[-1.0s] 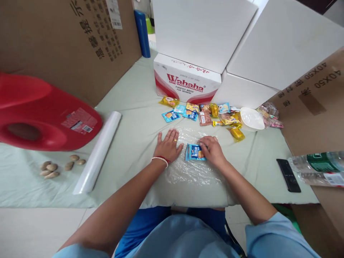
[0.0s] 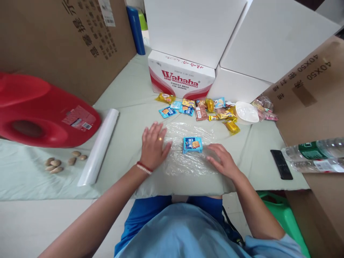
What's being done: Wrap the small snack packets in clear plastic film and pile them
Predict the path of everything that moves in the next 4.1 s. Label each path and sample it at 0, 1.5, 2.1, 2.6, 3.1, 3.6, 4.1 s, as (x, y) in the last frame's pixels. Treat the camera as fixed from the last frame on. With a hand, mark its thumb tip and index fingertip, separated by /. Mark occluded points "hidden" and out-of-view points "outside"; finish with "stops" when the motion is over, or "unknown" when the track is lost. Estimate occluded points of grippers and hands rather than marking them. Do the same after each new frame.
clear plastic film sheet: (189, 152) (188, 136) (184, 142) (191, 145) (190, 143) (192, 146) (197, 146)
left hand: (171, 144)/(170, 131) (189, 147)/(195, 144) (190, 149)/(195, 149) (178, 152)/(184, 141) (181, 145)/(184, 145) (192, 149)/(191, 145) (196, 150)/(194, 147)
right hand: (207, 158)/(204, 146) (193, 130)/(191, 123) (193, 145)/(188, 142) (194, 152)/(185, 147) (193, 152)/(188, 140) (195, 154)/(190, 143) (206, 147)/(200, 145)

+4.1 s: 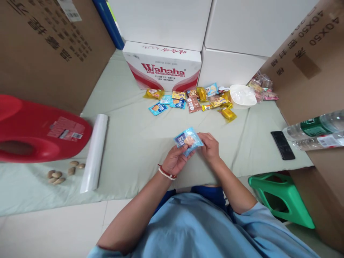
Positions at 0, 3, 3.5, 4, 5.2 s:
clear plastic film sheet: (189, 140) (277, 80) (269, 80) (259, 80) (259, 80)
blue snack packet: (189, 140) (277, 80) (269, 80) (259, 80) (259, 80)
clear plastic film sheet: hidden (241, 95) (241, 95) (241, 95) (190, 127)
right hand: (200, 140)/(194, 139) (283, 81)/(283, 82) unknown

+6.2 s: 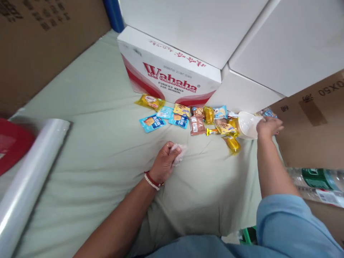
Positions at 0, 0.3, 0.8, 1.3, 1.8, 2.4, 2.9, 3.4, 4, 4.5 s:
clear plastic film sheet: (178, 153) (188, 149) (188, 150) (187, 152) (186, 153) (186, 157) (193, 152) (188, 156) (188, 155) (195, 154)
left hand: (183, 146)/(175, 151) (189, 154)/(180, 151) (193, 160)/(189, 153) (187, 154)/(184, 155) (186, 150)/(180, 147) (185, 150)/(182, 154) (196, 165)/(189, 165) (196, 160)/(188, 160) (196, 161)/(189, 160) (185, 150)/(179, 152)

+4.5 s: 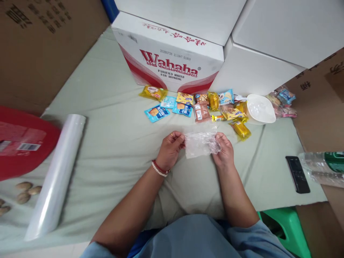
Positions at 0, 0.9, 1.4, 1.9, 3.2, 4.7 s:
clear plastic film sheet: (202, 144) (193, 133) (187, 132) (194, 137) (208, 136) (196, 144)
left hand: (187, 136)/(183, 139) (197, 146)/(194, 148) (190, 138)/(187, 143) (167, 127)/(163, 133) (172, 130)/(170, 133) (192, 144)/(192, 147)
right hand: (216, 135)/(215, 137) (207, 140)/(208, 138) (200, 143)/(200, 143) (221, 133)/(223, 136) (235, 125)/(234, 127) (194, 148)/(190, 143)

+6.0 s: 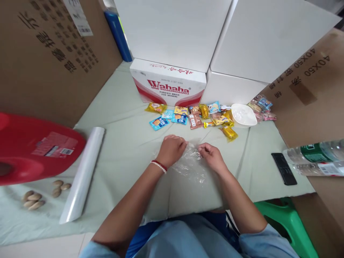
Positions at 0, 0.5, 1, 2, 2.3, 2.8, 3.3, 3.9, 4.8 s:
clear plastic film sheet: (191, 161) (190, 153) (198, 152) (195, 168) (192, 163) (193, 160) stops
yellow cookie packet: (181, 110) (181, 110) (181, 110) (181, 110) (181, 110) (181, 110) (179, 110) (189, 154) (189, 158)
left hand: (188, 144)/(186, 145) (166, 137)/(165, 144) (176, 145)/(182, 143) (184, 157)/(185, 142) (182, 157)/(179, 141) (174, 149)/(173, 138) stops
right hand: (199, 149)/(199, 151) (212, 145)/(214, 148) (212, 146)/(214, 140) (193, 174)/(189, 167) (203, 148)/(204, 139) (196, 149)/(195, 140) (183, 114)/(182, 108) (192, 156)/(187, 147) (196, 116)/(195, 111)

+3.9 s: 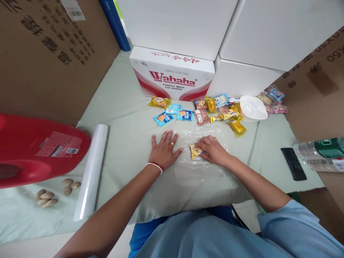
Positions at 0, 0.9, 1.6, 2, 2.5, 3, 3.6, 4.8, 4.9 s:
dark brown cookie packet: (200, 104) (199, 107) (197, 147) (199, 148) (201, 149) (203, 154) stops
left hand: (181, 148)/(178, 135) (182, 148)/(178, 135) (181, 148)/(178, 135) (181, 148)/(178, 134) (183, 166)/(182, 142) (180, 179)/(184, 146) (175, 176)/(182, 147) (185, 172)/(188, 164) (182, 163)/(183, 163)
right hand: (199, 153)/(194, 144) (202, 111)/(200, 106) (204, 150)/(195, 143) (204, 155)/(197, 144) (205, 156)/(197, 144) (207, 162)/(199, 148) (206, 168)/(202, 148) (210, 148)/(209, 150) (212, 149)/(210, 149)

